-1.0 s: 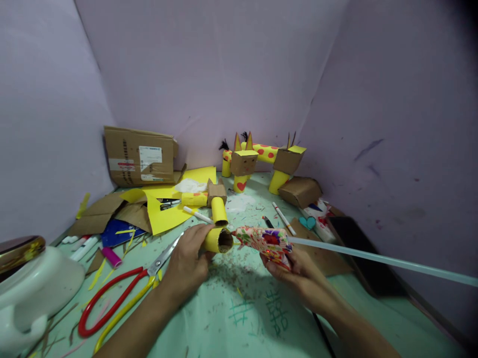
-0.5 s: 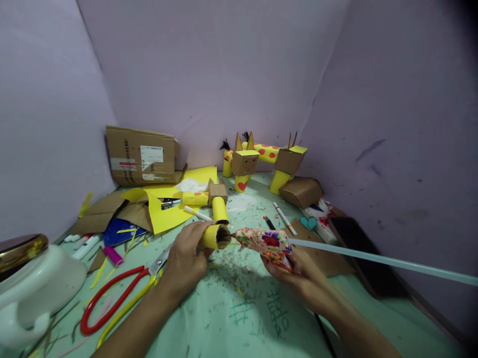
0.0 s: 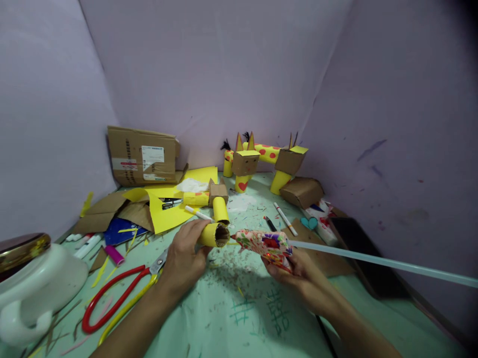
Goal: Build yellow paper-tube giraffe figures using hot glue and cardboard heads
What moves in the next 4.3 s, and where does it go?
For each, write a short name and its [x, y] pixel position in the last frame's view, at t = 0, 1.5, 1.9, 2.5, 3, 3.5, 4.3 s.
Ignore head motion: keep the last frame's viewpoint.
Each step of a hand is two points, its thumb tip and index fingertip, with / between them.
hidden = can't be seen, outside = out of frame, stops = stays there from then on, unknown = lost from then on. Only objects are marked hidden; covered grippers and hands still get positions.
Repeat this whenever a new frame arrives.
floral hot glue gun: [266, 245] [263, 251] [271, 211] [246, 201] [245, 209] stops
short yellow paper tube: [214, 235] [215, 236] [197, 223] [202, 226] [187, 217] [172, 211] [215, 240]
spotted giraffe figure with cardboard head: [211, 199] [211, 199] [211, 199] [211, 199] [211, 199] [208, 196] [263, 217]
left hand: [206, 243]/[212, 224] [205, 243]/[212, 224] [203, 233]/[196, 221] [206, 234]/[198, 220] [197, 223]/[188, 217] [183, 216]/[174, 208] [215, 257]/[215, 242]
right hand: [264, 264]/[263, 267] [262, 271]/[257, 269] [269, 227]/[274, 236] [244, 213]/[251, 216] [245, 206]/[246, 209] [210, 204]/[217, 209] [259, 248]/[260, 238]

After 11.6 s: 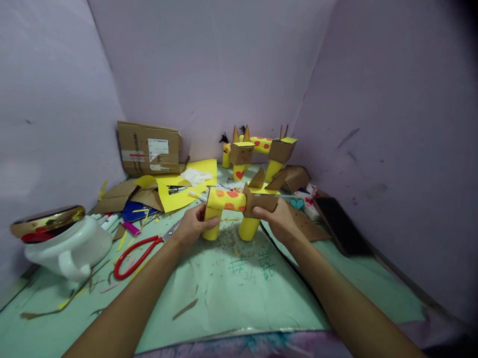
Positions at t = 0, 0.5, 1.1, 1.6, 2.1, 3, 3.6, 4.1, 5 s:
left hand: [223, 220]/[220, 210] [220, 211]/[218, 215] [221, 214]/[219, 211] [223, 225]/[222, 210] [218, 231]/[220, 218] [219, 231]/[219, 218] [216, 232]/[216, 208] [223, 233]/[220, 216] [212, 207]/[214, 201]

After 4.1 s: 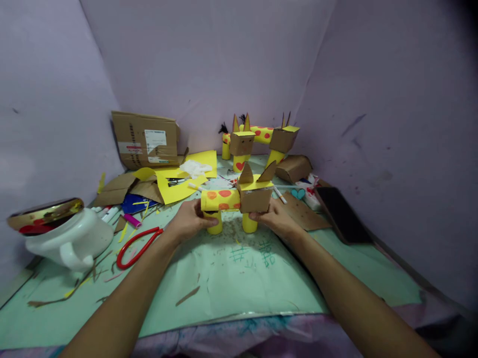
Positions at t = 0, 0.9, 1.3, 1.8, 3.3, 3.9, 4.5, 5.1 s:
short yellow paper tube: [214, 222] [215, 222] [215, 223] [214, 223] [232, 219] [231, 178] [230, 179] [227, 189]
spotted giraffe figure with cardboard head: [240, 200] [240, 199] [240, 200] [241, 200] [257, 208] [246, 216] [257, 219] [259, 219]
left hand: [223, 223]/[220, 207] [212, 198]/[214, 191] [212, 199]/[213, 192] [220, 217]/[208, 182] [238, 235]/[236, 212] [240, 178]/[231, 160] [247, 185]/[232, 166] [241, 193]/[227, 174]
right hand: [248, 216]/[248, 196] [248, 217]/[247, 198] [249, 217]/[247, 198] [249, 217]/[248, 197] [260, 217]/[238, 200] [240, 210]/[249, 184] [277, 216]/[253, 178] [281, 212]/[251, 185]

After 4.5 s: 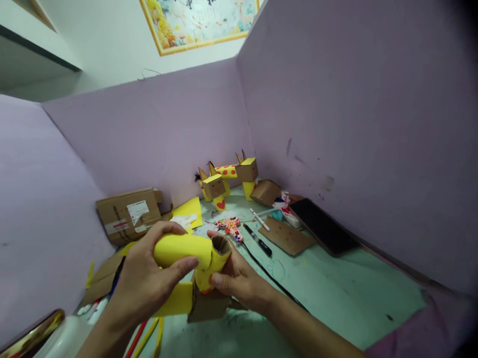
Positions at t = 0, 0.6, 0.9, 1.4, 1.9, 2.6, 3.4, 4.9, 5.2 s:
short yellow paper tube: [179, 251] [178, 262] [178, 263] [179, 262] [179, 262] [178, 261] [177, 264] [187, 274] [187, 274]
spotted giraffe figure with cardboard head: [208, 284] [210, 283] [210, 282] [209, 281] [210, 281] [211, 280] [211, 281] [199, 239] [203, 244]
left hand: [194, 251]/[182, 236] [191, 261]/[176, 247] [193, 261]/[177, 247] [192, 260]/[179, 247] [193, 260]/[179, 247] [193, 259]/[178, 245] [192, 261]/[177, 250] [176, 262]/[173, 248] [176, 261]/[173, 243]
right hand: [215, 279]/[207, 236] [220, 273]/[206, 244] [220, 274]/[207, 245] [219, 271]/[208, 244] [219, 271]/[208, 244] [218, 266]/[211, 246] [218, 269]/[210, 246] [206, 208]/[200, 187] [221, 253]/[216, 226]

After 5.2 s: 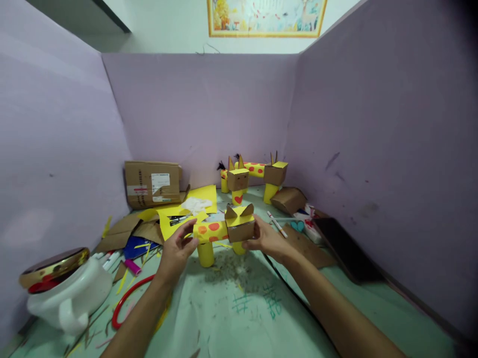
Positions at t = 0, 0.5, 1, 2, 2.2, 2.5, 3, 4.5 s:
short yellow paper tube: [205, 254] [208, 253] [208, 252] [208, 249] [209, 247] [207, 244] [209, 231] [251, 249]
left hand: [200, 238]/[195, 221] [211, 254]/[209, 241] [215, 261]/[208, 240] [216, 256]/[208, 241] [218, 250]/[208, 237] [216, 247]/[206, 236] [213, 239]/[203, 223] [221, 260]/[217, 242]
right hand: [244, 244]/[241, 217] [241, 244]/[243, 223] [243, 256]/[242, 227] [250, 257]/[241, 230] [245, 255]/[239, 228] [242, 257]/[238, 234] [232, 260]/[233, 244] [243, 250]/[241, 232]

